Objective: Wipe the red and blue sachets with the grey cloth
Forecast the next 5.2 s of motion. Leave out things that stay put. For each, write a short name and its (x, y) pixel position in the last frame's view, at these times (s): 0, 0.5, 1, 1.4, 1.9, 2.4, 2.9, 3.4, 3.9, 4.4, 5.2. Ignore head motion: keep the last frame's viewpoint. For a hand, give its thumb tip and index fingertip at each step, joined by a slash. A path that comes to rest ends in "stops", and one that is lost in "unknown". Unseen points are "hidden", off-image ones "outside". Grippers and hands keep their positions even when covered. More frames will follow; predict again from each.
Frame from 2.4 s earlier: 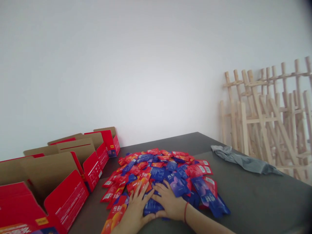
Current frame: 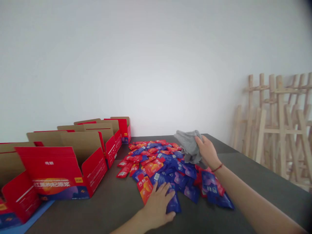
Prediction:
grey cloth: (189, 144) (173, 201) (180, 194) (185, 188) (187, 188) (185, 192) (192, 189) (192, 189) (187, 191) (191, 189) (188, 194)
blue sachet: (172, 200) (165, 212) (165, 211) (165, 211) (166, 212) (165, 215) (166, 212) (164, 215) (165, 210) (171, 211) (169, 209)
left hand: (178, 218)/(175, 193) (166, 224)/(165, 190) (168, 229)/(163, 185) (169, 232)/(164, 187) (169, 231)/(164, 185) (170, 233)/(165, 186) outside/(168, 192) (165, 213)/(171, 207) (161, 219)/(165, 193) outside/(167, 193) outside/(167, 190)
right hand: (194, 138)/(191, 140) (172, 194)/(165, 181) (165, 218)/(161, 214) (171, 197)/(165, 192) (168, 203)/(162, 195) (170, 217)/(162, 209) (186, 209)/(173, 201) (184, 199)/(174, 194) (172, 210)/(164, 198) (173, 200)/(168, 198) (178, 217)/(170, 215)

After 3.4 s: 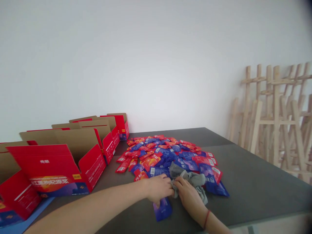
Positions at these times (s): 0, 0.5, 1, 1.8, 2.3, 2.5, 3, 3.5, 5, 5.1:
grey cloth: (189, 180) (184, 183) (188, 180) (185, 185) (185, 186) (189, 180) (191, 180) (191, 181) (185, 182) (183, 186)
blue sachet: (162, 205) (163, 198) (166, 198) (166, 198) (167, 198) (168, 204) (161, 192) (111, 193) (108, 194) (108, 194)
red sachet: (141, 176) (141, 176) (141, 176) (141, 176) (141, 176) (141, 176) (141, 176) (141, 176) (160, 200) (159, 195)
left hand: (164, 203)/(169, 198) (160, 209)/(163, 186) (169, 222)/(165, 185) (168, 224)/(165, 182) (167, 224)/(168, 183) (167, 227)/(172, 196) (154, 215)/(166, 191) (107, 198)/(112, 188) (160, 209)/(156, 177) (161, 210)/(158, 177)
right hand: (181, 190)/(172, 185) (170, 200)/(162, 190) (171, 191)/(166, 189) (175, 207)/(168, 205) (173, 214)/(165, 210) (179, 192)/(173, 189) (179, 191)/(172, 185) (178, 191)/(172, 186) (160, 195)/(157, 195) (158, 203)/(155, 201)

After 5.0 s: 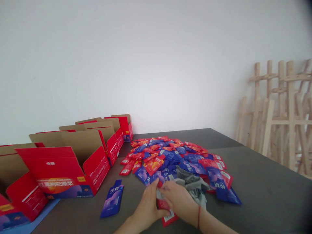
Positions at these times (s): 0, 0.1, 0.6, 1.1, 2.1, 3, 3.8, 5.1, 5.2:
grey cloth: (191, 186) (190, 190) (191, 190) (193, 187) (194, 185) (185, 191) (191, 183) stops
red sachet: (165, 205) (164, 200) (166, 203) (169, 210) (151, 205) (157, 225) (157, 217) (167, 205) (167, 204)
left hand: (166, 214)/(161, 180) (166, 216)/(163, 180) (170, 222)/(166, 181) (165, 207)/(170, 186) (154, 182)/(157, 186) (154, 195)/(157, 190) (156, 206)/(157, 203) (169, 228)/(165, 181) (169, 227)/(164, 181)
right hand: (165, 200)/(162, 199) (163, 208)/(160, 206) (174, 211)/(165, 207) (174, 203)/(165, 199) (177, 195)/(169, 192) (158, 207)/(153, 205) (171, 186)/(164, 183) (169, 198)/(164, 196) (168, 192)/(163, 189)

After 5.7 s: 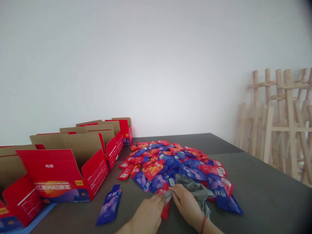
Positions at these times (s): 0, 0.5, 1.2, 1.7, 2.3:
grey cloth: (194, 190) (192, 192) (193, 192) (192, 192) (191, 197)
red sachet: (164, 201) (110, 198) (107, 198) stops
blue sachet: (142, 181) (142, 181) (147, 198) (159, 207) (167, 226)
left hand: (159, 220)/(170, 199) (98, 212)/(112, 201) (150, 211)/(144, 192) (163, 220)/(162, 200) outside/(163, 188)
right hand: (174, 194)/(167, 192) (172, 199)/(166, 199) (172, 199)/(165, 198) (175, 198)/(168, 194) (166, 208)/(160, 207)

